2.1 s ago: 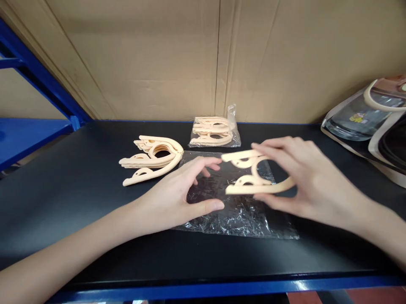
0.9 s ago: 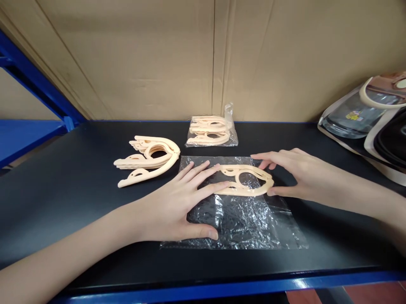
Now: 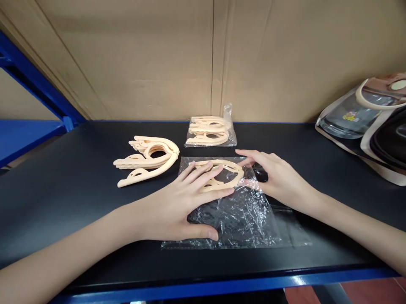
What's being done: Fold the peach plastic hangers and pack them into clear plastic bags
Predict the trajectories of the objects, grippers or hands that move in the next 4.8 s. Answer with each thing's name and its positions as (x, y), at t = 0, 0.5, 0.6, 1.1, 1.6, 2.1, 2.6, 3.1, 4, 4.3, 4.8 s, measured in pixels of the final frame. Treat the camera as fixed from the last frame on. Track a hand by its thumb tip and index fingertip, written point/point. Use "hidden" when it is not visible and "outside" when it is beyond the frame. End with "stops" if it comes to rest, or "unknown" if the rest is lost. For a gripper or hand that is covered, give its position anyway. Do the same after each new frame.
peach folding hanger: (219, 175) (219, 175) (219, 172) (215, 171) (211, 171) stops
peach folding hanger: (151, 158) (151, 158) (151, 158) (151, 158) (151, 158) (153, 155) (155, 152) (159, 148) (159, 162) (156, 158) (154, 146)
left hand: (220, 241)/(235, 190) (219, 240)/(236, 190) (218, 240)/(236, 191) (218, 240)/(234, 191) (183, 172)/(182, 129) (165, 165)/(164, 141) (156, 166)/(162, 139) (161, 163)/(164, 134) (163, 150)/(162, 148) (156, 149)/(151, 145) (142, 128)/(140, 122)
right hand: (240, 180)/(235, 154) (238, 184)/(229, 161) (237, 183)/(230, 161) (243, 177)/(232, 157) (255, 166)/(249, 150) (256, 166)/(251, 154) (254, 167)/(251, 158) (252, 172)/(247, 164) (251, 175)/(245, 166) stops

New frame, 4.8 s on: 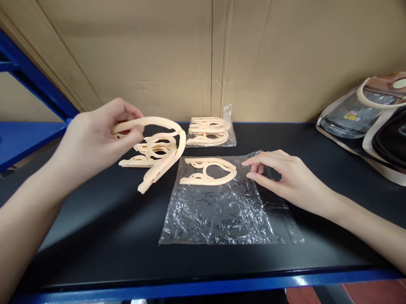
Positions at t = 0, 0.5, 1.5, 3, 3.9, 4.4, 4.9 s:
peach folding hanger: (154, 147) (178, 156) (220, 196) (249, 203) (211, 208) stops
left hand: (142, 129)/(141, 124) (165, 138)/(164, 142) (213, 222)/(224, 168) (202, 234)/(217, 181) (204, 238)/(215, 181) (168, 127)/(180, 125) (170, 129)/(174, 132)
right hand: (249, 175)/(244, 169) (251, 174)/(243, 162) (248, 199)/(237, 187) (272, 218)/(247, 174) (245, 209)/(229, 178) (256, 171)/(242, 165) (201, 150)/(189, 151)

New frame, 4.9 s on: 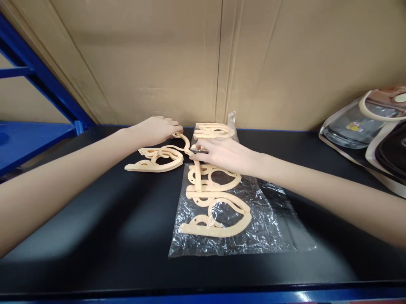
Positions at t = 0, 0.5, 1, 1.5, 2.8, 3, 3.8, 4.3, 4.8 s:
peach folding hanger: (185, 152) (203, 144) (223, 170) (244, 183) (245, 183) (239, 183) (223, 185) (225, 180) (225, 180)
peach folding hanger: (156, 160) (156, 160) (156, 160) (156, 160) (156, 160) (156, 160) (156, 160) (158, 160) (182, 152)
clear plastic bag: (233, 209) (233, 209) (233, 209) (233, 209) (237, 216) (237, 216) (238, 222) stops
left hand: (176, 134)/(179, 137) (194, 137)/(193, 133) (228, 191)/(220, 156) (238, 216)/(232, 160) (228, 207)/(225, 168) (228, 203)/(224, 166) (228, 205)/(228, 165) (156, 170)/(158, 144) (183, 168)/(179, 142)
right hand: (207, 156)/(194, 157) (220, 157)/(218, 150) (239, 186)/(241, 178) (253, 197)/(243, 169) (259, 201)/(251, 159) (262, 195)/(252, 159) (242, 196)/(242, 167) (261, 177)/(258, 158) (276, 175)/(262, 161)

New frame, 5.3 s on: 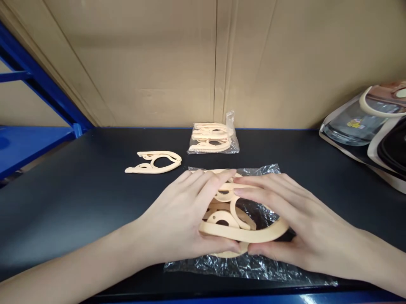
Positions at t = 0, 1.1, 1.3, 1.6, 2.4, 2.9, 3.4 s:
peach folding hanger: (244, 211) (261, 218) (265, 222) (236, 225) (227, 221) stops
clear plastic bag: (238, 228) (242, 212) stops
left hand: (244, 252)/(236, 176) (199, 254)/(223, 181) (193, 242)/(224, 184) (197, 243)/(223, 184) (190, 240)/(226, 186) (162, 188)/(175, 142) (160, 163)/(156, 151)
right hand: (251, 241)/(234, 192) (298, 232)/(262, 182) (301, 218)/(269, 181) (275, 227)/(244, 181) (269, 227)/(240, 181) (271, 191)/(254, 161) (269, 183)/(259, 153)

